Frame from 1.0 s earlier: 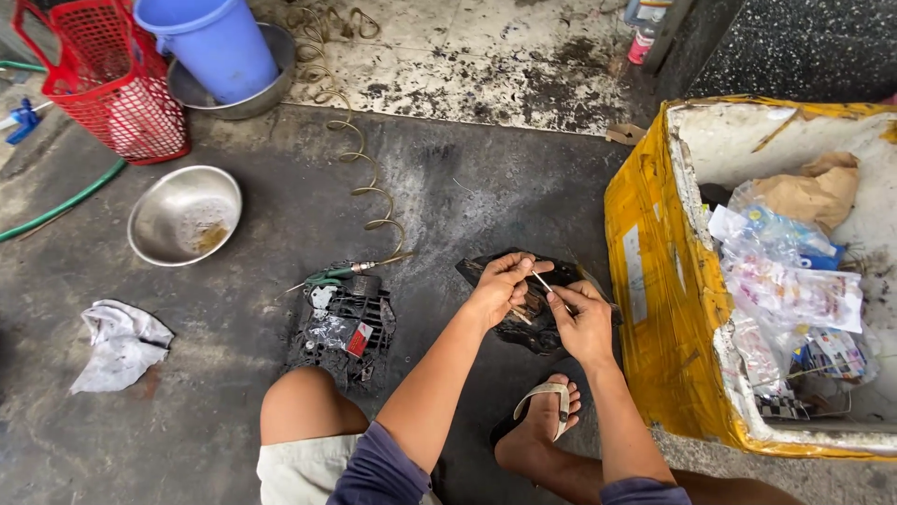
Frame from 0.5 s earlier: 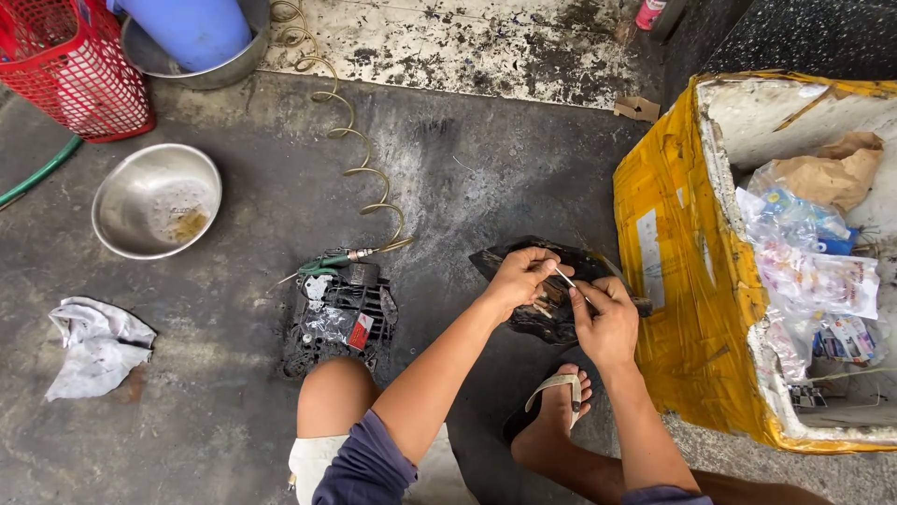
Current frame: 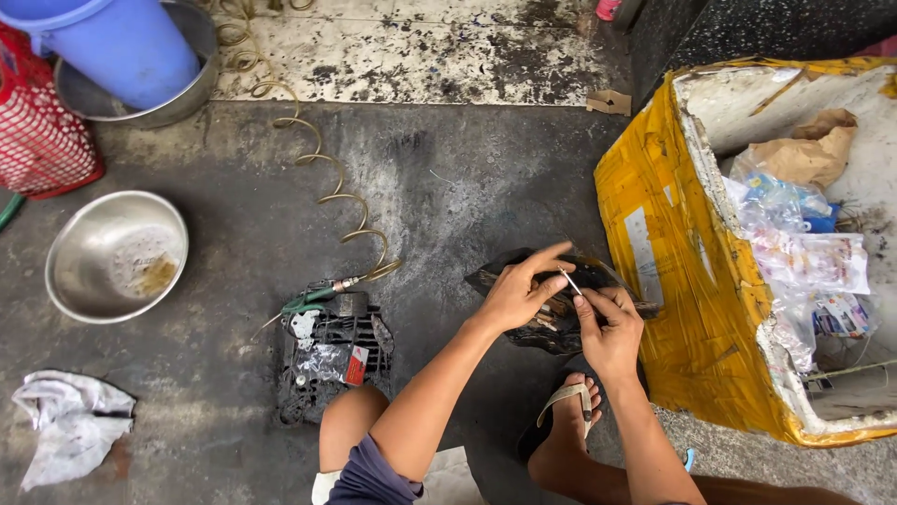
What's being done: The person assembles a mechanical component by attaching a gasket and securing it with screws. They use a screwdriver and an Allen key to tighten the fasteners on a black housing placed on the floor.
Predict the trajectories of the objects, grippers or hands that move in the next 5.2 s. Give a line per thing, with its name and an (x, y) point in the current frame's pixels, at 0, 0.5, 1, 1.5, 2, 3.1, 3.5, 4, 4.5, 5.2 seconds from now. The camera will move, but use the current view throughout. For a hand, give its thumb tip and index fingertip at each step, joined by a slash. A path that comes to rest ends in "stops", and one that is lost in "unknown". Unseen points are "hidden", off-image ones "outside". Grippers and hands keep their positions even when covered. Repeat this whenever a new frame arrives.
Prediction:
black housing with metal plate: (554, 299) (569, 285) (569, 282) (569, 284) (565, 286) (568, 292) (569, 296) (569, 296) (565, 298) (562, 295)
long metal Allen key: (573, 286) (595, 300) (571, 298) (576, 301) (583, 309) (579, 316) (577, 318) (586, 317) (595, 334) (594, 328)
left hand: (562, 280)/(571, 251) (538, 298)/(560, 240) (548, 297)/(556, 243) (541, 288)/(561, 243) (540, 275)/(562, 249) (544, 306)/(576, 270) (554, 306)/(561, 299) (563, 299)/(565, 301) (559, 300)/(565, 296) (559, 300)/(560, 290)
right hand: (580, 299)/(575, 293) (593, 317)/(590, 309) (570, 307)/(570, 307) (579, 316)/(577, 308) (582, 314)/(579, 311) (584, 312)/(593, 308) (579, 319)/(587, 302) (585, 327)/(587, 325) (603, 381)/(606, 359) (633, 347)/(614, 338)

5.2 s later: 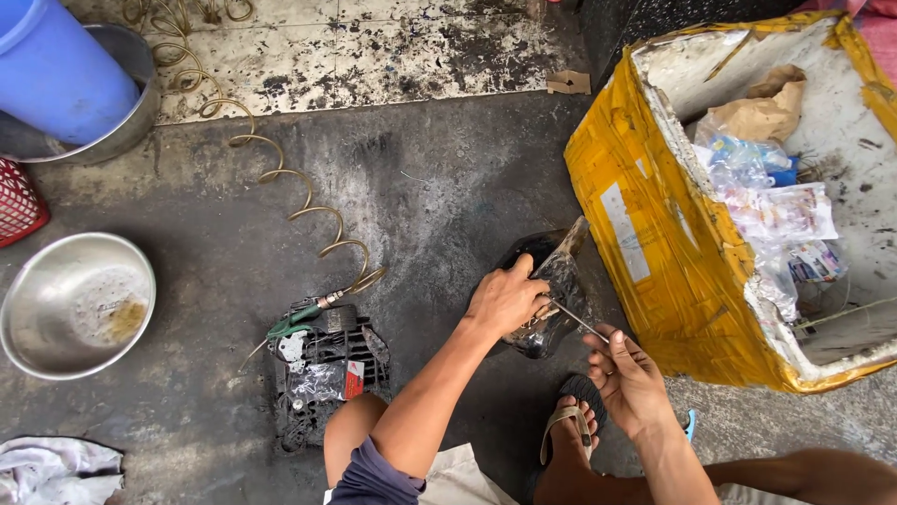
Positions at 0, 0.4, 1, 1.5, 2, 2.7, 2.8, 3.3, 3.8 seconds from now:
right hand: (619, 335)/(599, 328) (606, 340)/(603, 334) (616, 336)/(600, 326) (598, 347)/(604, 328) (607, 329)/(586, 319) (597, 326)/(589, 310) (605, 324)/(595, 302) (601, 334)/(599, 319) (586, 340)/(589, 331)

